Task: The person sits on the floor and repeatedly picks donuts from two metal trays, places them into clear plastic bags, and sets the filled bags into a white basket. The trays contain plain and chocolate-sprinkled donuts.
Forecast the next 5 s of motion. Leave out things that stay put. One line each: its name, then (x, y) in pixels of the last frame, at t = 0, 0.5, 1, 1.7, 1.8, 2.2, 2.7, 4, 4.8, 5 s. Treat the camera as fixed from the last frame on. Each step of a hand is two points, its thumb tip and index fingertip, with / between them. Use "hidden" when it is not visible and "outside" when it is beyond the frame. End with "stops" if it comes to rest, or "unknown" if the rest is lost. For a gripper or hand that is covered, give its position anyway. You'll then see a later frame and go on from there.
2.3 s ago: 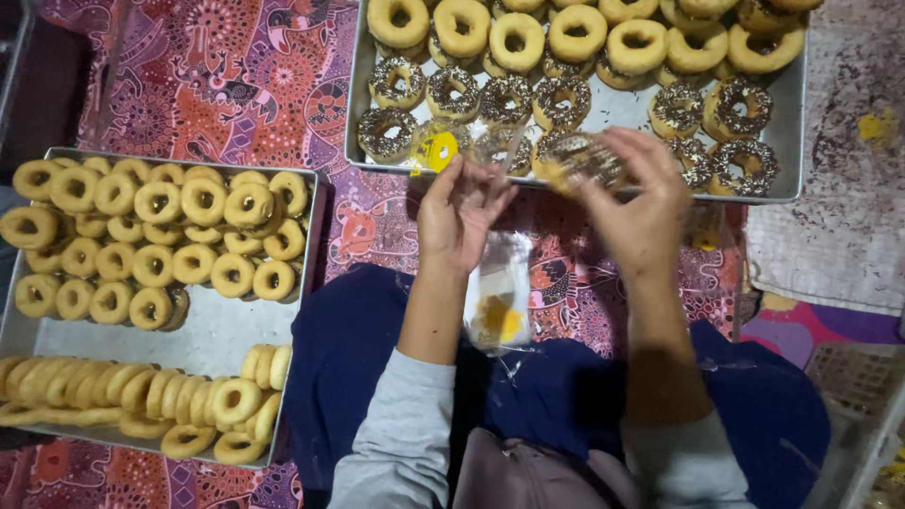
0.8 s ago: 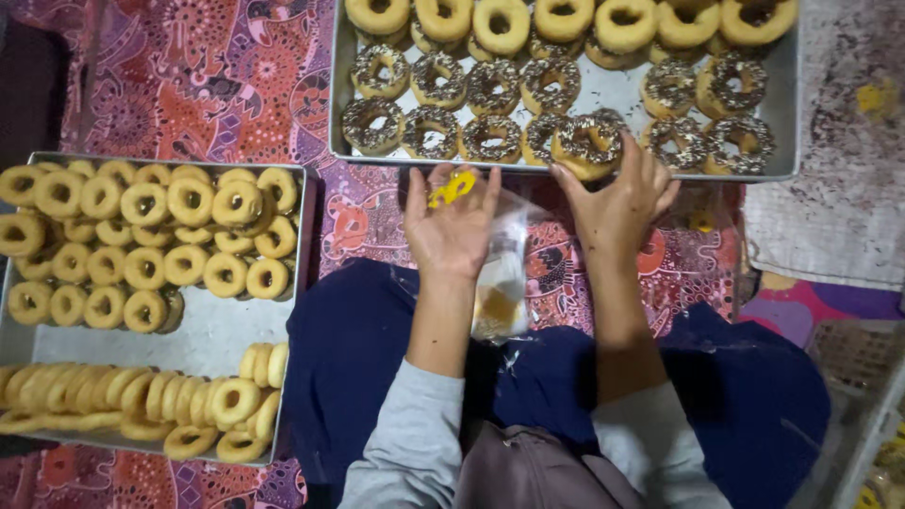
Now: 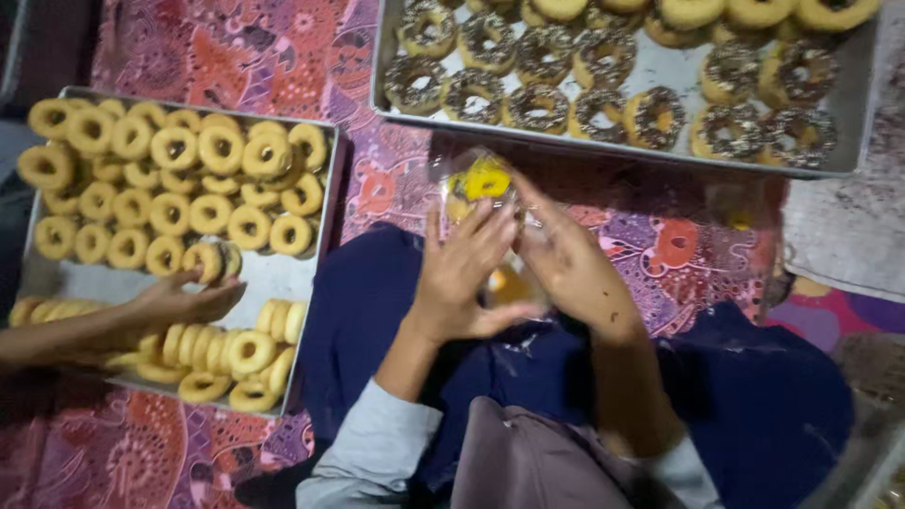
chocolate-sprinkled donut: (478, 202) (403, 320) (393, 295) (446, 259) (510, 245) hidden hidden hidden (617, 242) (617, 242)
clear plastic bag with yellow logo: (481, 191) (408, 304) (391, 281) (446, 258) (510, 246) hidden hidden hidden (617, 242) (617, 242)
chocolate-sprinkled donut: (655, 117) (655, 117) (655, 117) (655, 117) (655, 117) (655, 117) (655, 117) (614, 104) (426, 317) (418, 292)
clear plastic bag with yellow logo: hidden hidden hidden hidden hidden (538, 229) (604, 198) (607, 82) (425, 313) (417, 278)
left hand: (529, 293)/(505, 228) (386, 284)/(394, 278) (373, 291)/(367, 275) (430, 272)/(429, 279) (486, 256)/(481, 257) (537, 233)/(537, 227) (581, 187)/(584, 174) (600, 181)/(577, 116) (408, 285)/(416, 275) (393, 281)/(399, 268)
right hand: (509, 233)/(512, 168) (412, 311)/(412, 301) (433, 292)/(426, 258) (485, 264)/(489, 255) (530, 244)/(532, 229) (595, 205)/(627, 187) (614, 204)/(611, 176) (580, 147)/(646, 85) (419, 292)/(403, 266) (456, 240)/(451, 220)

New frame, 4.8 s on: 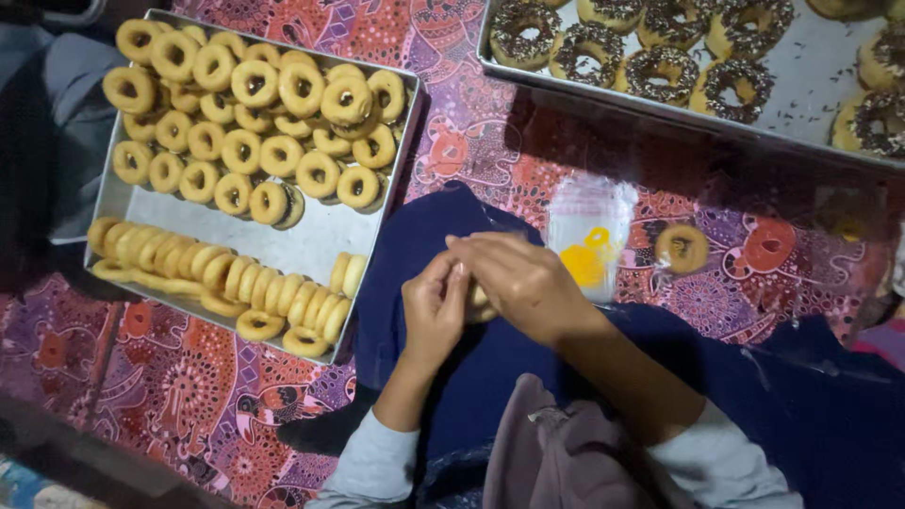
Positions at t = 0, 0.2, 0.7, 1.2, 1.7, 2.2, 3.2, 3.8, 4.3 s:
chocolate-sprinkled donut: (682, 249) (682, 249) (682, 249) (682, 249) (682, 249) (710, 256) hidden hidden hidden
clear plastic bag with yellow logo: (682, 249) (682, 249) (682, 249) (682, 249) (682, 249) (710, 256) hidden hidden hidden
chocolate-sprinkled donut: (479, 297) (474, 270) (458, 255) (469, 287) (530, 233) (698, 250) hidden hidden hidden
clear plastic bag with yellow logo: (479, 293) (474, 256) (448, 240) (464, 275) (535, 234) (711, 249) hidden hidden hidden
chocolate-sprinkled donut: (888, 54) (888, 54) (888, 54) (888, 54) (888, 54) (888, 54) (888, 54) (888, 54) outside
clear plastic bag with yellow logo: hidden hidden hidden hidden hidden hidden (654, 237) (791, 152) (663, 62)
left hand: (461, 263)/(470, 253) (450, 257)/(456, 244) (441, 250)/(432, 232) (440, 263)/(440, 256) (519, 249)/(514, 250) (719, 254)/(707, 237) (676, 206)/(673, 197) (770, 218)/(795, 199) (622, 34)/(653, 41)
right hand: (478, 270)/(465, 242) (517, 220)/(513, 199) (471, 251)/(476, 228) (474, 252)/(470, 245) (566, 249)/(561, 240) (751, 231)/(754, 221) outside (760, 191)/(784, 153) (857, 58)/outside

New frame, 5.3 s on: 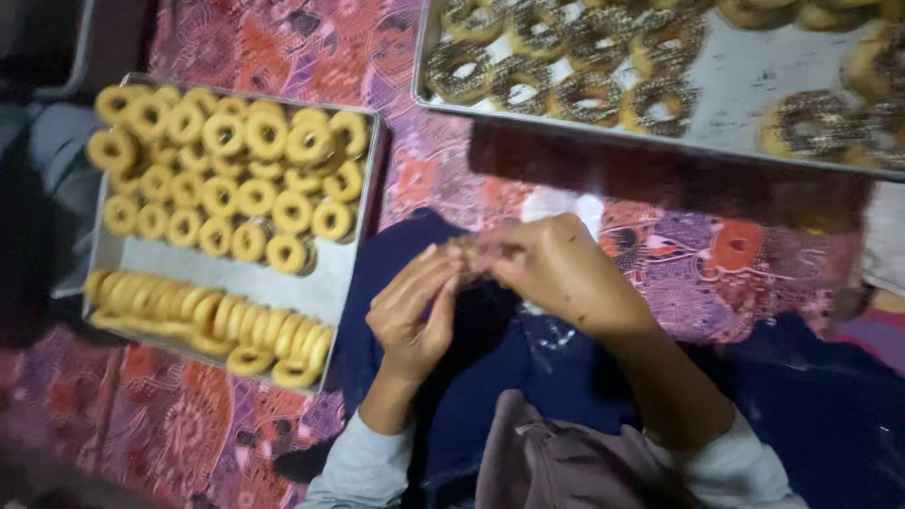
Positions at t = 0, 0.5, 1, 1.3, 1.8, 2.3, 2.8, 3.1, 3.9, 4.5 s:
chocolate-sprinkled donut: (471, 257) (440, 299) (420, 326) (427, 295) (415, 269) (401, 261) (560, 256) (581, 262) (635, 274) (635, 274)
clear plastic bag with yellow logo: (471, 254) (448, 292) (430, 320) (433, 290) (415, 271) (400, 263) (560, 258) (581, 262) (636, 274) (636, 274)
chocolate-sprinkled donut: (891, 64) (891, 64) (891, 64) (891, 64) (891, 64) (891, 64) (891, 64) (891, 64) (891, 64) (837, 53)
clear plastic bag with yellow logo: hidden hidden hidden hidden hidden hidden hidden (550, 242) (580, 221) (516, 168)
left hand: (452, 272)/(455, 264) (402, 307)/(406, 295) (370, 303)/(375, 281) (390, 298)/(397, 298) (367, 291)/(367, 272) (354, 297)/(363, 297) (521, 252)/(514, 252) (542, 244)/(544, 235) (556, 184)/(538, 162) (478, 146)/(509, 143)
right hand: (494, 264)/(486, 242) (410, 313)/(387, 281) (447, 304)/(433, 282) (449, 280)/(441, 280) (446, 268)/(448, 277) (436, 266)/(448, 277) (561, 250)/(567, 230) (611, 217)/(628, 194) (586, 244)/(587, 212) (800, 107)/(887, 43)

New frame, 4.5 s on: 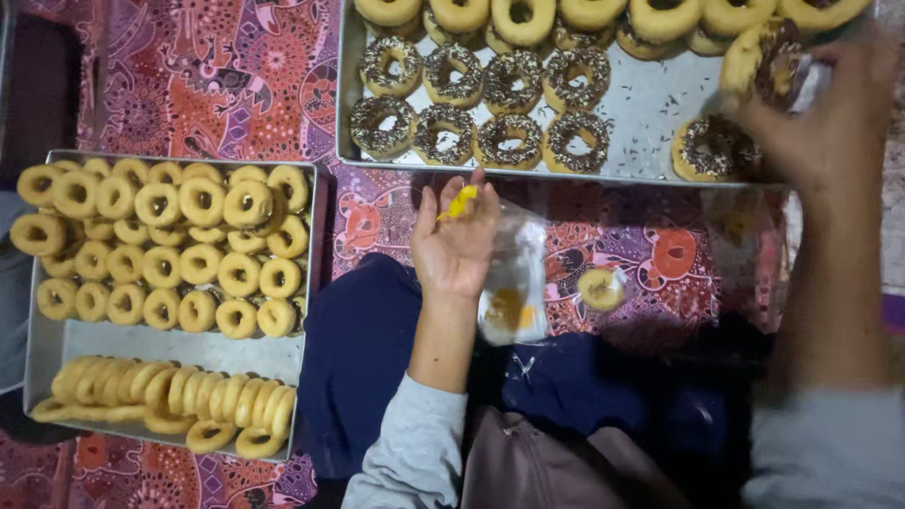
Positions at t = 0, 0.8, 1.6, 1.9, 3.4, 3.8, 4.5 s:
chocolate-sprinkled donut: (764, 66) (479, 267) (384, 393) (350, 451) (342, 451) (350, 453) (348, 439)
clear plastic bag with yellow logo: (464, 206) (479, 225) (412, 347) (386, 393) (383, 400) (386, 403) (386, 392)
left hand: (422, 188)/(452, 183) (527, 289)/(495, 231) (402, 368)/(403, 358) (345, 394)/(356, 380) (355, 392)/(364, 380) (353, 385)/(366, 374) (365, 393)/(367, 381)
right hand: (736, 121)/(810, 51) (486, 264)/(507, 214) (441, 341)/(429, 320) (476, 311)/(475, 277) (391, 394)/(385, 369) (401, 375)/(402, 365) (402, 387)/(398, 370)

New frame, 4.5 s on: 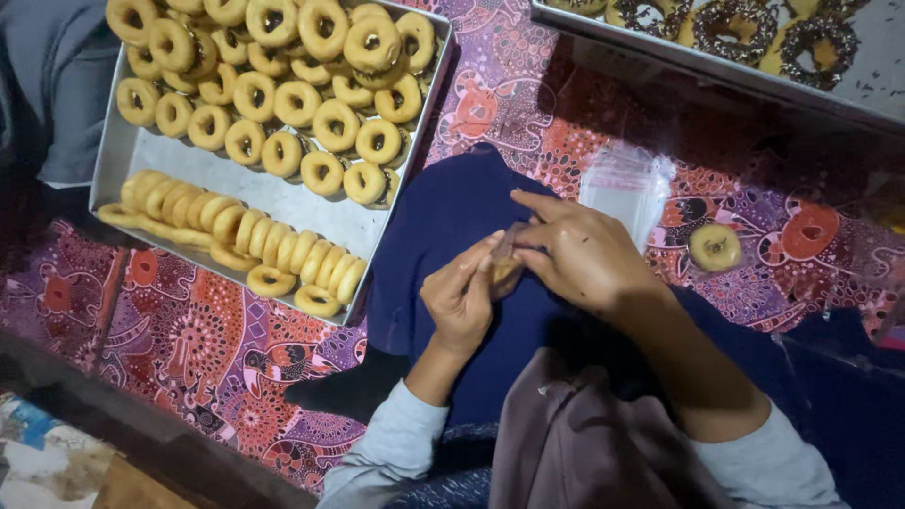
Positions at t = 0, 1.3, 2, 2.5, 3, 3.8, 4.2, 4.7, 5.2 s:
chocolate-sprinkled donut: (714, 247) (714, 247) (714, 247) (714, 247) (714, 247) (714, 247) (714, 247) (749, 265) outside
clear plastic bag with yellow logo: (714, 247) (714, 247) (714, 247) (714, 247) (714, 247) (714, 247) (714, 247) (749, 265) outside
chocolate-sprinkled donut: (505, 269) (506, 284) (486, 257) (516, 265) (522, 272) (494, 229) (626, 235) (744, 248) outside
clear plastic bag with yellow logo: (506, 259) (510, 270) (484, 241) (518, 256) (522, 266) (495, 226) (626, 235) (744, 248) outside
left hand: (486, 252)/(492, 241) (482, 242)/(493, 228) (461, 245)/(464, 223) (479, 265)/(474, 247) (510, 267)/(505, 239) (450, 249)/(456, 253) (597, 251)/(592, 252) (751, 268)/(746, 252) (764, 294)/(791, 259)
right hand: (526, 258)/(523, 242) (597, 152)/(594, 129) (522, 278)/(526, 226) (509, 257)/(505, 236) (525, 243)/(521, 216) (527, 231)/(530, 231) (642, 245)/(639, 222) (778, 264)/(771, 247) outside

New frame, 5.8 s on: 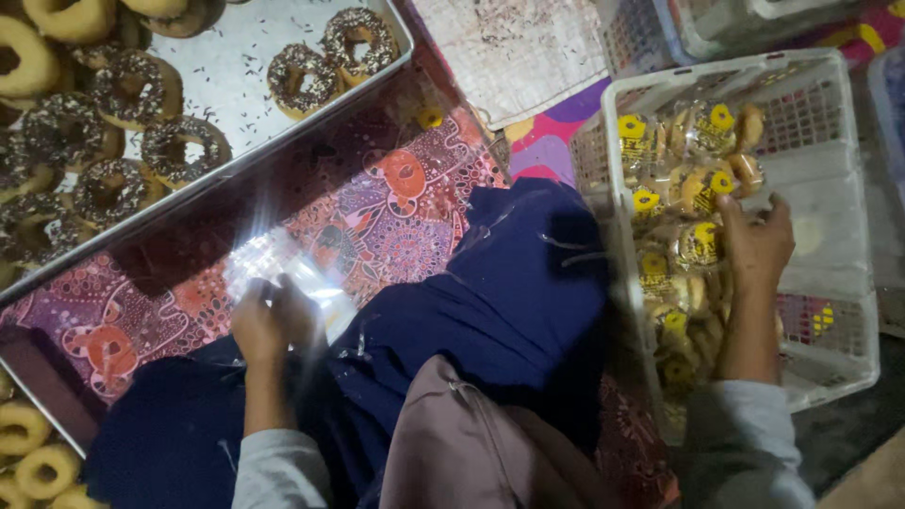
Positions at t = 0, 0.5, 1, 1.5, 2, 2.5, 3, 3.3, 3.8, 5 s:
chocolate-sprinkled donut: (139, 89) (139, 89) (139, 89) (139, 89) (139, 89) (136, 116) (132, 360) (113, 366) outside (224, 502)
clear plastic bag with yellow logo: (294, 287) (277, 300) (208, 347) (171, 378) (109, 350) (98, 345) (49, 393) outside outside outside
left hand: (282, 286)/(273, 293) (300, 292)/(286, 279) (263, 332)/(261, 312) (180, 364)/(98, 347) (108, 388)/(24, 388) (63, 352)/(50, 347) outside (106, 488)/(2, 478) outside outside
right hand: (717, 194)/(764, 191) (662, 195)/(715, 124) unknown

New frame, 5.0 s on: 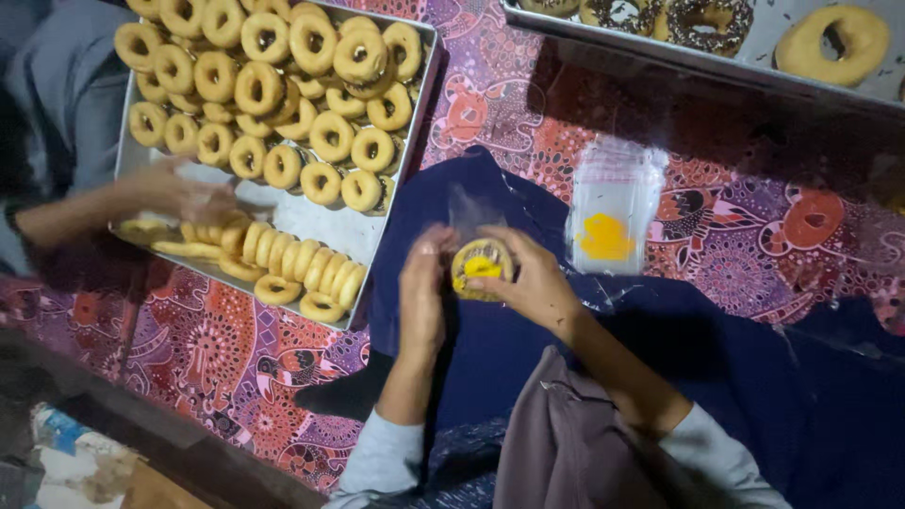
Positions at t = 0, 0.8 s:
chocolate-sprinkled donut: (481, 267) (465, 213)
clear plastic bag with yellow logo: (479, 254) (464, 213)
left hand: (425, 252)/(426, 229) (434, 242)/(439, 249)
right hand: (480, 278)/(485, 237) (514, 229)/(515, 231)

